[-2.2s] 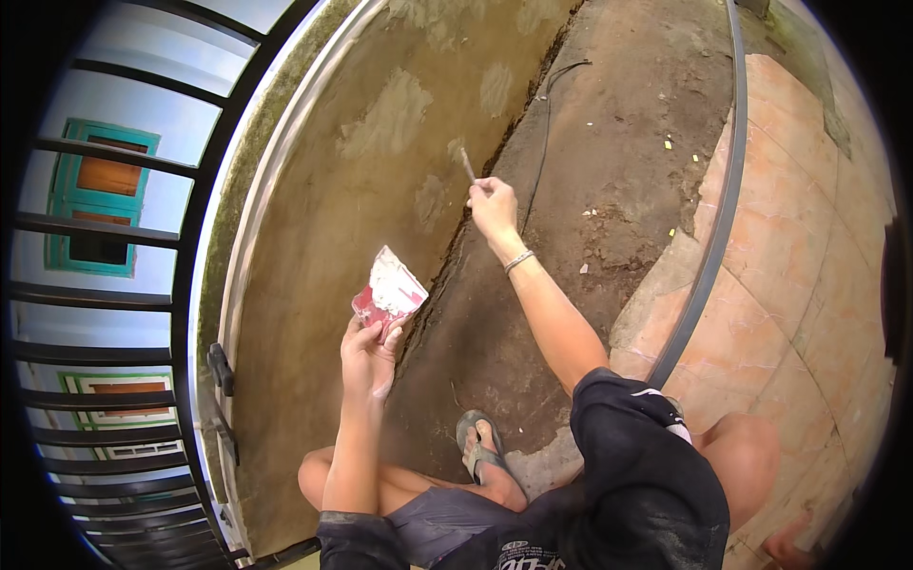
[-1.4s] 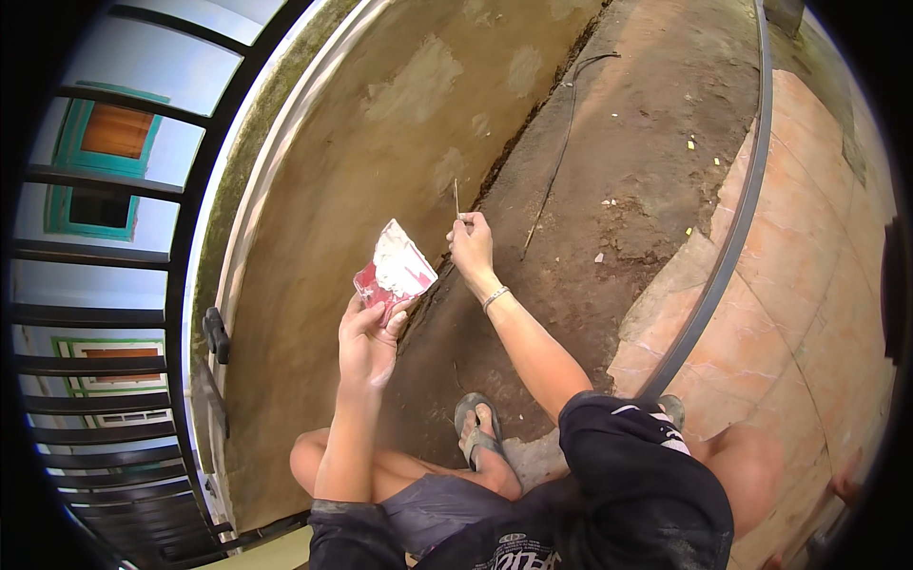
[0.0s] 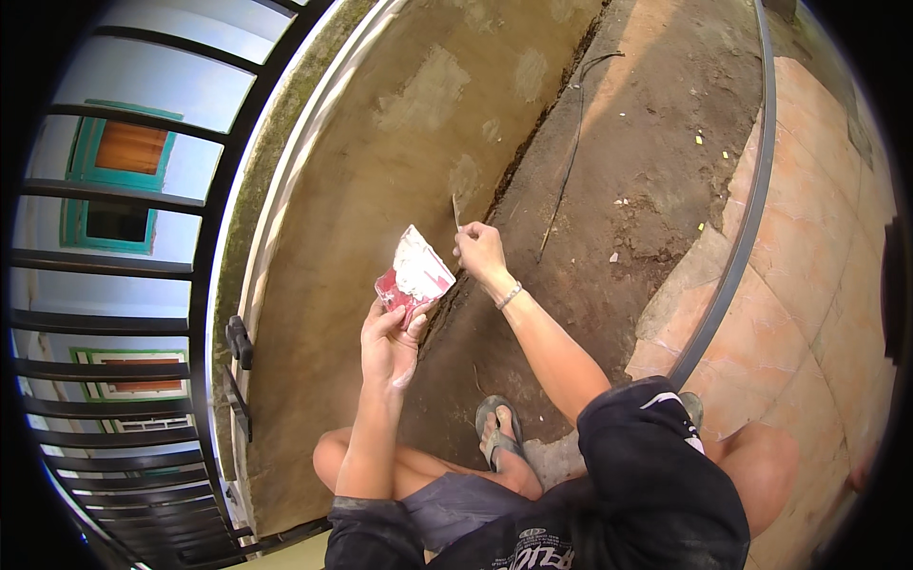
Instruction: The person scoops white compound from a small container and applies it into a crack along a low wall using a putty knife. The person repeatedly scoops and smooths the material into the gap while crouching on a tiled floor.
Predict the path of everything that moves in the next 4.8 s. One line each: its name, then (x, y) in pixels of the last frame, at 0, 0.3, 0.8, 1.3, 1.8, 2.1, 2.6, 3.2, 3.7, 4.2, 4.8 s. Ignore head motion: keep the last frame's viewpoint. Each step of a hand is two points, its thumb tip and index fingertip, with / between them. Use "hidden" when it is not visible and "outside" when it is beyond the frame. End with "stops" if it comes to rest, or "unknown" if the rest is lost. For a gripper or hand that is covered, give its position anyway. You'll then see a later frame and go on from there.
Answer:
red plastic tray with white putty: (414, 276) (403, 288) (395, 288) (389, 287) (374, 290) (374, 286) (375, 280) (375, 281) (380, 278) (382, 272) (372, 270)
metal putty knife: (456, 219) (453, 176) (470, 170) (426, 169) (404, 185) (430, 192) (395, 201) (445, 160) (474, 160) (477, 160) (465, 175)
left hand: (399, 309)/(401, 283) (391, 324)/(392, 297) (381, 324)/(383, 296) (375, 325)/(376, 297) (363, 331)/(364, 301) (362, 327)/(364, 296) (362, 323)/(364, 294) (365, 324)/(365, 293) (369, 318)/(371, 288) (369, 314)/(371, 283) (360, 315)/(362, 283)
right hand: (464, 231)/(462, 231) (450, 208)/(458, 190) (460, 199)/(465, 184) (437, 195)/(436, 180) (395, 223)/(407, 194) (421, 227)/(429, 208) (403, 229)/(403, 212) (437, 184)/(444, 172) (478, 176)/(474, 166) (472, 177)/(472, 164) (476, 185)/(474, 180)

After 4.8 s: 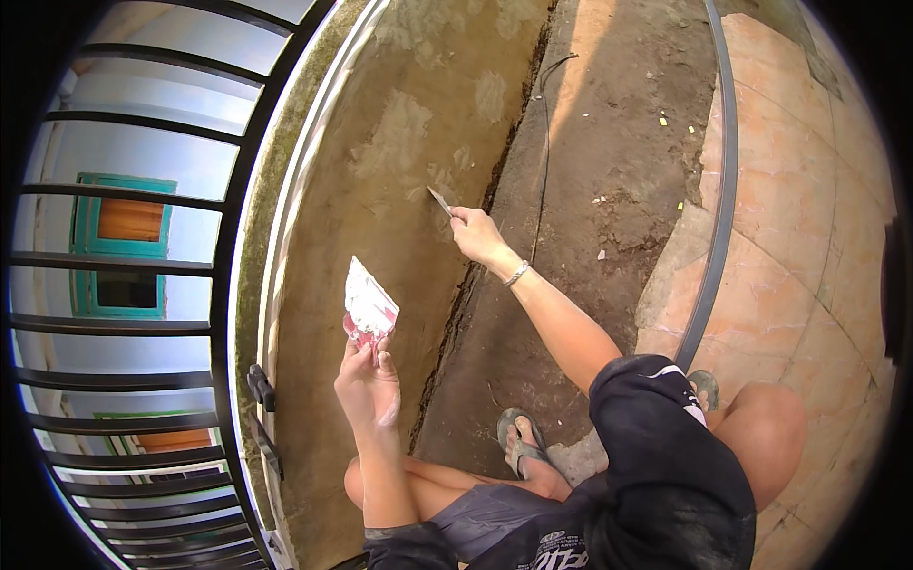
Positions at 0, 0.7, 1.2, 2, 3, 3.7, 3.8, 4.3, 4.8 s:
red plastic tray with white putty: (368, 306) (366, 307) (382, 363) (364, 367) (367, 356) (363, 356) (366, 355) (386, 333) (396, 330)
metal putty knife: (444, 204) (470, 210) (411, 220) (354, 194) (354, 212) (341, 246) (365, 242) (430, 317) (454, 276)
left hand: (364, 349)/(361, 319) (361, 350)/(360, 321) (380, 398)/(375, 373) (364, 402)/(361, 376) (366, 392)/(363, 366) (363, 390)/(357, 364) (366, 388)/(360, 362) (381, 368)/(375, 343) (391, 362)/(380, 337)
right hand: (455, 212)/(453, 207) (483, 231)/(484, 228) (427, 236)/(424, 218) (377, 226)/(370, 202) (372, 250)/(364, 222) (362, 252)/(356, 232) (383, 254)/(377, 250) (456, 311)/(430, 306) (474, 268)/(481, 272)

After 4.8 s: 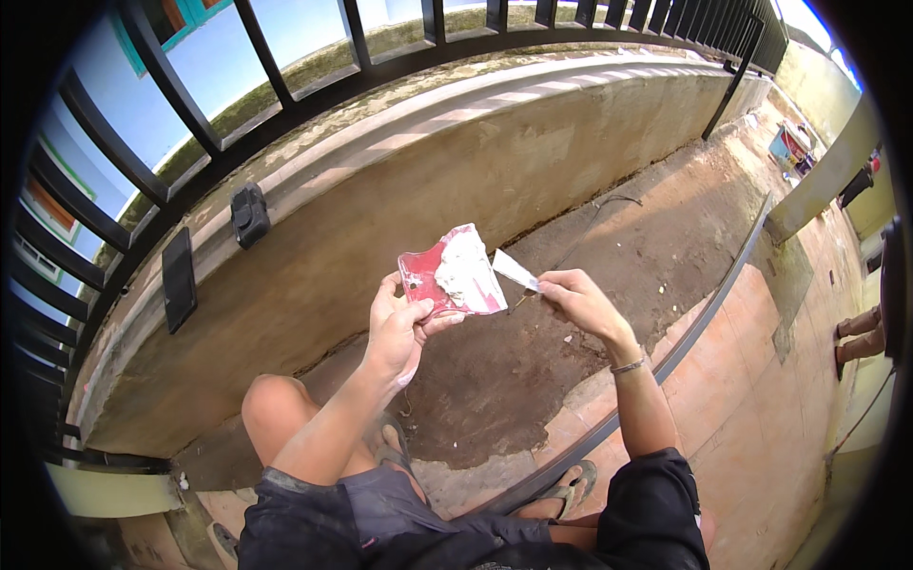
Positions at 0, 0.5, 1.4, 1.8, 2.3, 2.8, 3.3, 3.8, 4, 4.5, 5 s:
red plastic tray with white putty: (449, 276) (484, 269) (480, 269) (476, 270) (437, 270) (429, 270) (409, 261) (390, 253) (391, 256) (393, 259) (381, 259)
metal putty knife: (521, 275) (523, 260) (502, 258) (518, 246) (534, 203) (502, 156) (489, 166) (463, 175) (510, 169) (482, 153) (482, 141)
left hand: (428, 299)/(417, 269) (467, 288)/(458, 260) (466, 291)/(456, 262) (461, 288)/(452, 262) (418, 289)/(414, 264) (405, 294)/(402, 267) (385, 288)/(384, 261) (364, 285)/(368, 257) (364, 288)/(368, 258) (363, 293)/(368, 261) (352, 296)/(359, 261)
right hand: (547, 283)/(540, 288) (557, 260)/(545, 255) (542, 257)/(537, 259) (551, 245)/(547, 245) (549, 222)/(543, 211) (502, 179)/(509, 167) (489, 184)/(489, 180) (446, 195)/(457, 181) (486, 193)/(491, 183) (481, 172)/(481, 162) (463, 152)/(475, 147)

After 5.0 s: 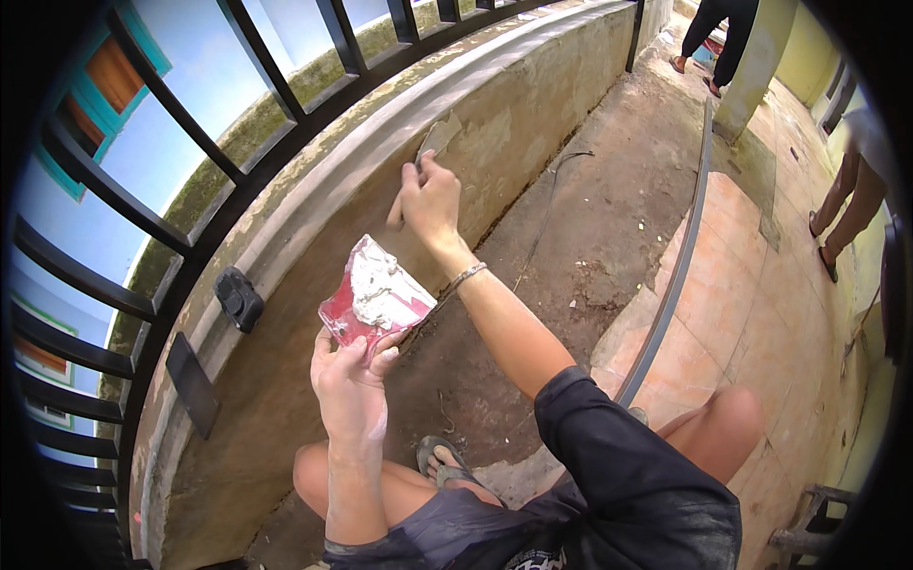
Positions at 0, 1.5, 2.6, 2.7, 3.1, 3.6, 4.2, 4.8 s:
red plastic tray with white putty: (374, 298) (391, 286) (419, 269) (436, 270) (430, 269) (452, 264) (446, 269) (434, 268)
metal putty knife: (425, 154) (475, 141) (533, 228) (523, 238) (525, 240) (498, 230) (522, 278) (496, 257)
left hand: (360, 341)/(354, 307) (378, 325)/(371, 296) (402, 303)/(391, 277) (416, 302)/(406, 275) (416, 299)/(400, 275) (441, 290)/(423, 267) (436, 296)/(419, 272) (423, 297)/(415, 275)
right hand: (412, 171)/(421, 161) (474, 142)/(471, 141) (539, 242)/(532, 255) (530, 242)/(530, 263) (537, 248)/(530, 255) (524, 226)/(527, 223) (545, 249)/(555, 248) (518, 261)/(510, 260)

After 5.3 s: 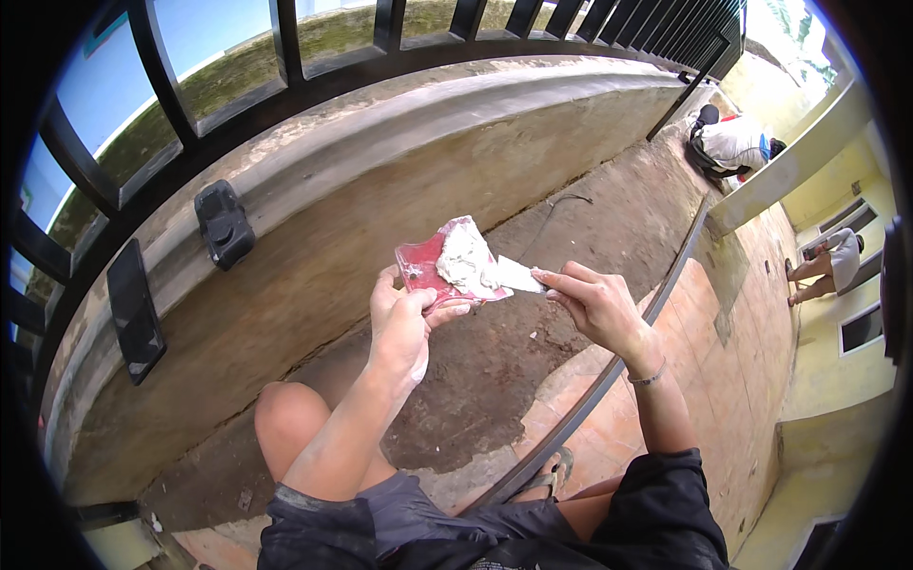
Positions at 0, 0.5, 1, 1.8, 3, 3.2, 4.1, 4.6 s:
red plastic tray with white putty: (451, 265) (471, 259) (451, 252) (479, 273) (457, 261) (455, 262) (422, 265) (423, 261)
metal putty knife: (524, 278) (520, 258) (556, 265) (528, 290) (515, 266) (540, 294) (508, 169) (517, 164)
left hand: (430, 290)/(419, 262) (449, 286)/(439, 258) (430, 282)/(420, 252) (454, 293)/(444, 267) (444, 281)/(423, 253) (441, 283)/(420, 255) (401, 293)/(388, 264) (401, 292)/(394, 264)
right hand: (555, 292)/(543, 273) (538, 280)/(533, 265) (558, 289)/(556, 273) (548, 289)/(548, 301) (569, 263)/(567, 266) (590, 275)/(589, 276) (504, 196)/(509, 179) (507, 195)/(511, 182)

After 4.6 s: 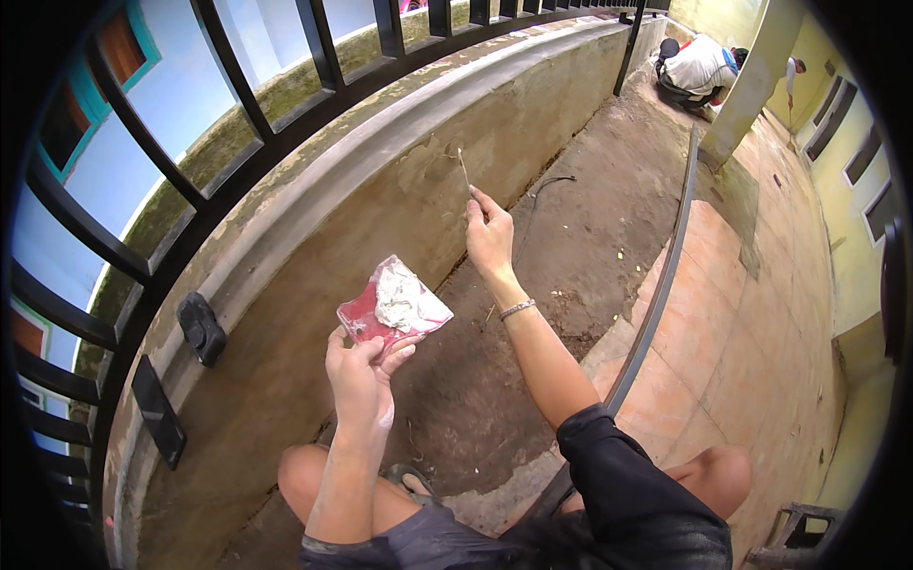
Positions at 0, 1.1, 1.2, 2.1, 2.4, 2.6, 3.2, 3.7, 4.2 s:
red plastic tray with white putty: (391, 306) (441, 295) (429, 289) (397, 311) (392, 313) (391, 308) (392, 308) (441, 290) (436, 282)
metal putty knife: (465, 177) (532, 236) (508, 211) (479, 209) (455, 202) (453, 214) (456, 242) (496, 286) (540, 268)
left hand: (375, 342)/(367, 316) (420, 323)/(414, 304) (414, 317)/(406, 296) (379, 344)/(376, 319) (375, 348)/(375, 320) (373, 345)/(372, 316) (374, 343)/(370, 318) (417, 322)/(417, 294) (416, 319)/(405, 290)
right hand: (464, 210)/(467, 196) (533, 256)/(528, 257) (524, 228)/(521, 231) (483, 223)/(482, 219) (443, 216)/(444, 213) (449, 231)/(450, 227) (472, 265)/(470, 245) (523, 294)/(510, 279) (562, 284)/(552, 263)

